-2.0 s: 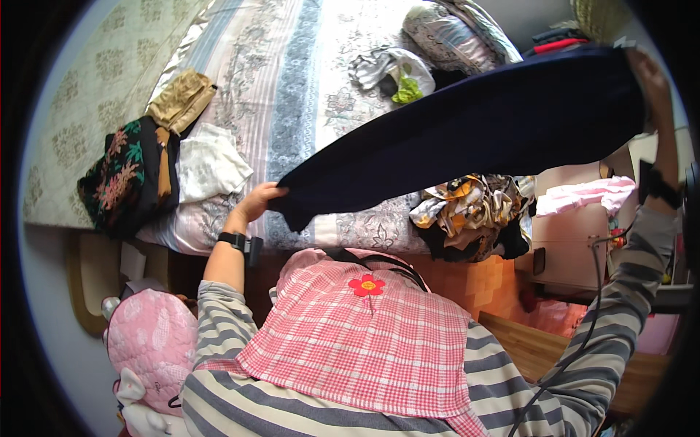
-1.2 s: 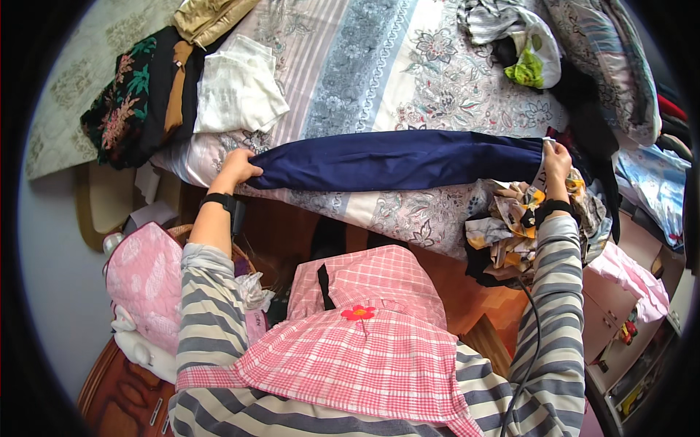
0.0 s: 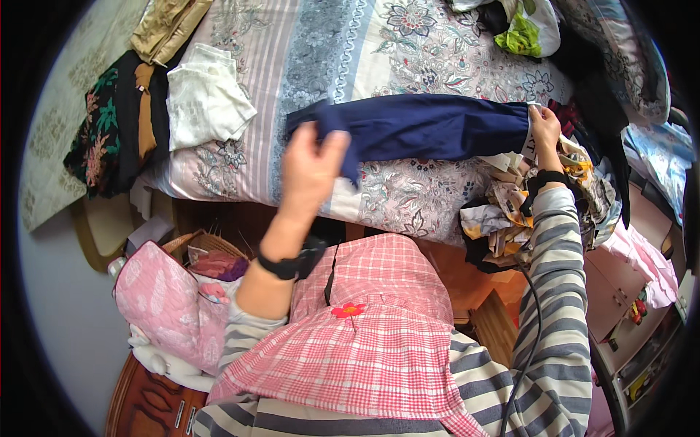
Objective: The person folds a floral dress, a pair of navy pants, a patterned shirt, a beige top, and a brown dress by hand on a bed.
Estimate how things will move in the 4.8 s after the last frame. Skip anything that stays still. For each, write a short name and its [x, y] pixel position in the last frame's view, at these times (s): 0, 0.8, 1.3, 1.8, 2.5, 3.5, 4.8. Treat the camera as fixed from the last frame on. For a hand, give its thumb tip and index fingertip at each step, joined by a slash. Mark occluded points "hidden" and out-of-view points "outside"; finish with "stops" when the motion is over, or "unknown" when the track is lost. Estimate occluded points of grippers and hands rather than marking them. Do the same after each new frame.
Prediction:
navy pants: [405, 127] [374, 130] [366, 127] [365, 131] [308, 146] [170, 6] [170, 6]
left hand: [343, 135]/[333, 126] [317, 136]/[313, 136] [307, 128]/[316, 137] [335, 144]/[328, 142] [300, 143]/[297, 131] [297, 81]/[299, 76] [409, 181]/[413, 185]
right hand: [531, 103]/[536, 106] [439, 90]/[439, 82] [402, 135]/[405, 126] [405, 167]/[404, 133] [434, 233]/[433, 227] [408, 252]/[411, 245] [455, 212]/[451, 206]

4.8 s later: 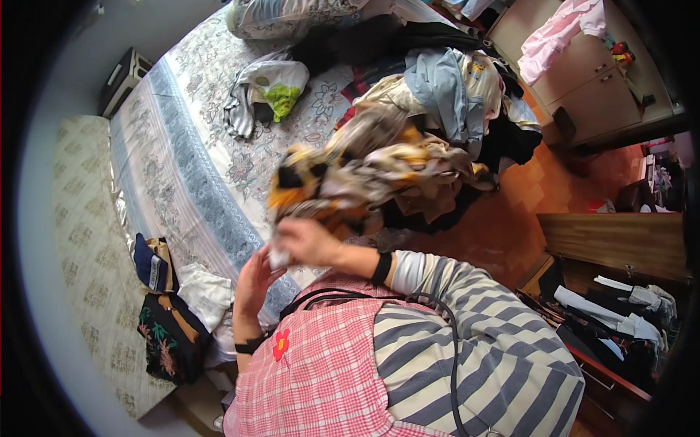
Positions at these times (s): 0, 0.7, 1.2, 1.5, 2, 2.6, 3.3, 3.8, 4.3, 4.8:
yellow patterned shirt with black collar: [355, 175] [280, 254] [281, 270] [286, 274] [254, 290] [197, 236] [146, 302] [205, 243] [234, 247] [239, 239]
left hand: [256, 251]/[273, 249] [261, 304]/[263, 294] [293, 333]/[295, 324] [267, 344]/[263, 336] [203, 322]/[201, 316] [140, 261]/[147, 248] [60, 352]/[55, 318] [134, 317]/[138, 301] [182, 245]/[170, 216] [195, 247]/[204, 238]
right hand: [283, 240]/[290, 237] [325, 194]/[319, 187] [296, 254]/[295, 240] [326, 269]/[326, 264] [284, 207]/[286, 209] [258, 203]/[250, 197] [269, 211]/[259, 203] [258, 94]/[240, 88] [157, 230]/[151, 227] [249, 223]/[244, 217]

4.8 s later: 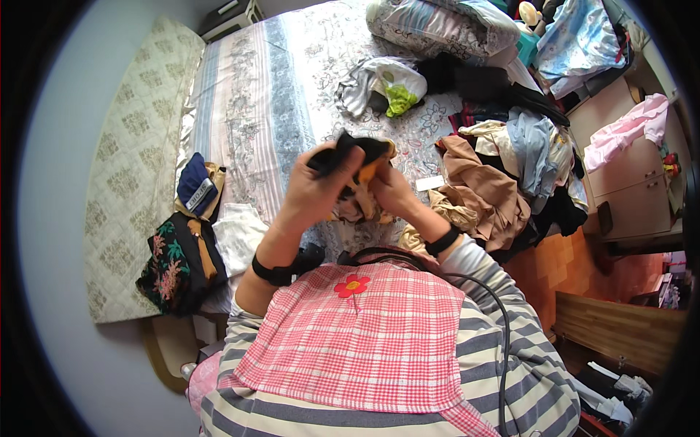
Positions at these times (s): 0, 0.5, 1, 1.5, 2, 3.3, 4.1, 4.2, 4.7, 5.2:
yellow patterned shirt with black collar: [355, 186] [396, 215] [420, 169] [399, 174] [418, 187] [316, 172] [321, 193] [343, 174] [342, 160] [347, 165]
left hand: [360, 156]/[363, 155] [396, 324]/[426, 305] [409, 173]/[381, 153] [446, 271]/[436, 263] [409, 175]/[385, 164] [213, 155]/[214, 170] [312, 162]/[311, 138] [324, 190]/[324, 166] [264, 152]/[271, 150] [270, 168]/[270, 158]
right hand: [367, 178]/[362, 171] [410, 199]/[401, 189] [420, 196]/[410, 183] [413, 187]/[400, 174] [410, 178]/[396, 165] [552, 119]/[546, 113] [330, 152]/[317, 135] [353, 129]/[342, 106] [461, 75]/[460, 63] [481, 75]/[477, 62]

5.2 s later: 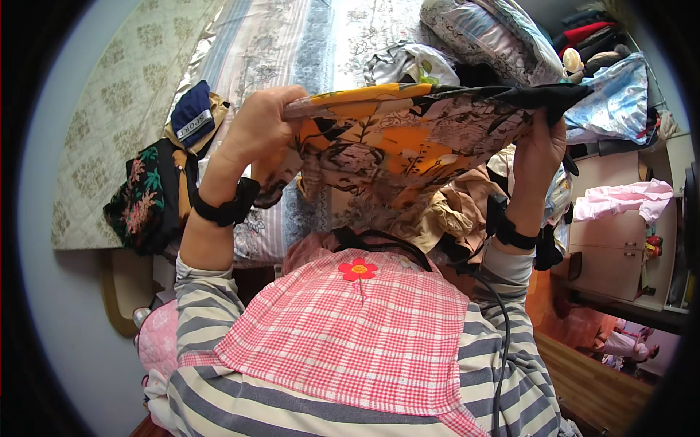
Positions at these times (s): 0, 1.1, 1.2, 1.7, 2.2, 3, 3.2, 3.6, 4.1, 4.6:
yellow patterned shirt with black collar: [388, 142] [361, 189] [362, 189] [372, 208] [389, 204] [414, 176] [411, 171] [421, 175] [404, 161] [377, 184]
left hand: [298, 118]/[302, 107] [363, 164]/[371, 154] [356, 162]/[366, 150] [344, 204]/[352, 202] [352, 217]/[372, 215] [375, 179]/[370, 160] [376, 185]/[368, 161] [397, 175]/[394, 155] [366, 201]/[378, 170] [308, 143]/[318, 134]
right hand: [542, 109]/[543, 96] [387, 187]/[383, 160] [387, 205]/[379, 172] [376, 189]/[374, 144] [421, 173]/[426, 171] [491, 163]/[478, 150] [507, 186]/[478, 158] [495, 175]/[473, 138] [457, 140]/[471, 139] [497, 137]/[507, 135]

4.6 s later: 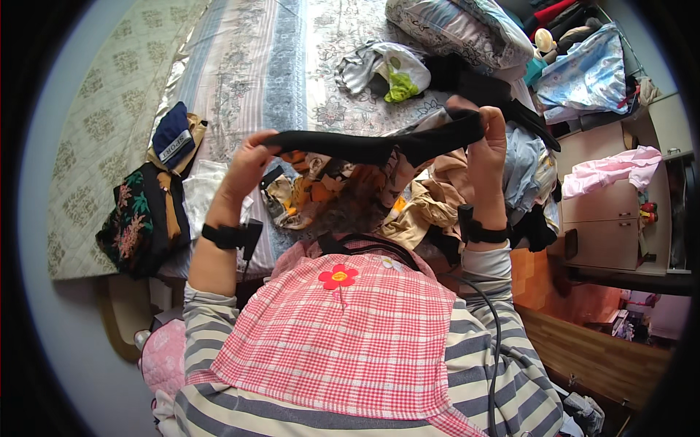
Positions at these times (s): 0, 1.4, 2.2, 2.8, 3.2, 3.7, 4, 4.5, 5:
yellow patterned shirt with black collar: [350, 180] [337, 191] [328, 181] [344, 187] [343, 186] [348, 192] [341, 187] [330, 185] [313, 172]
left hand: [281, 150]/[289, 141] [299, 221]/[297, 221] [332, 246]/[329, 228] [344, 188]/[341, 180] [345, 180]/[341, 172] [343, 172]/[340, 167] [319, 148]/[316, 145] [285, 127]/[282, 126] [277, 113]/[276, 109]
right hand: [463, 118]/[472, 115] [407, 214]/[416, 207] [348, 212]/[347, 195] [367, 182]/[359, 168] [357, 183]/[356, 177] [364, 175]/[361, 178] [372, 175]/[370, 180] [380, 179]/[378, 178] [357, 185]/[364, 150]

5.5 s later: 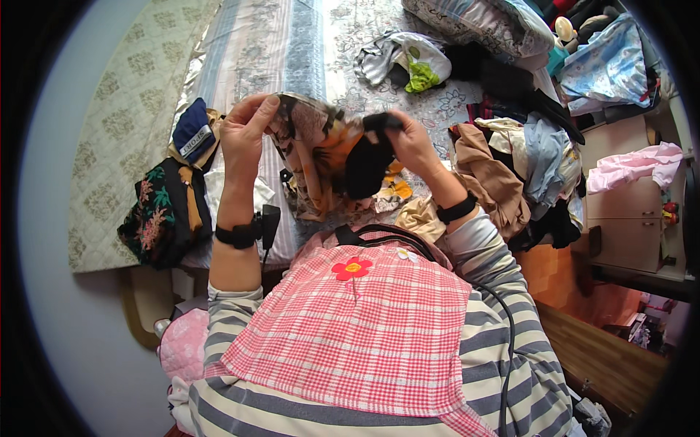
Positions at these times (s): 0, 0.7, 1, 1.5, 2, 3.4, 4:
yellow patterned shirt with black collar: [334, 158] [380, 142] [342, 113] [328, 109] [373, 215] [342, 156] [353, 159]
left hand: [273, 102]/[276, 97] [321, 157]/[330, 150] [246, 97]/[252, 89] [206, 91]/[211, 82] [266, 281]/[261, 274] [333, 238]/[322, 216] [334, 246]/[326, 218]
right hand: [384, 126]/[376, 121] [455, 60]/[441, 61] [485, 63]/[469, 55] [486, 68]/[484, 51] [504, 202]/[511, 189] [427, 161]/[438, 154] [480, 140]/[484, 134]

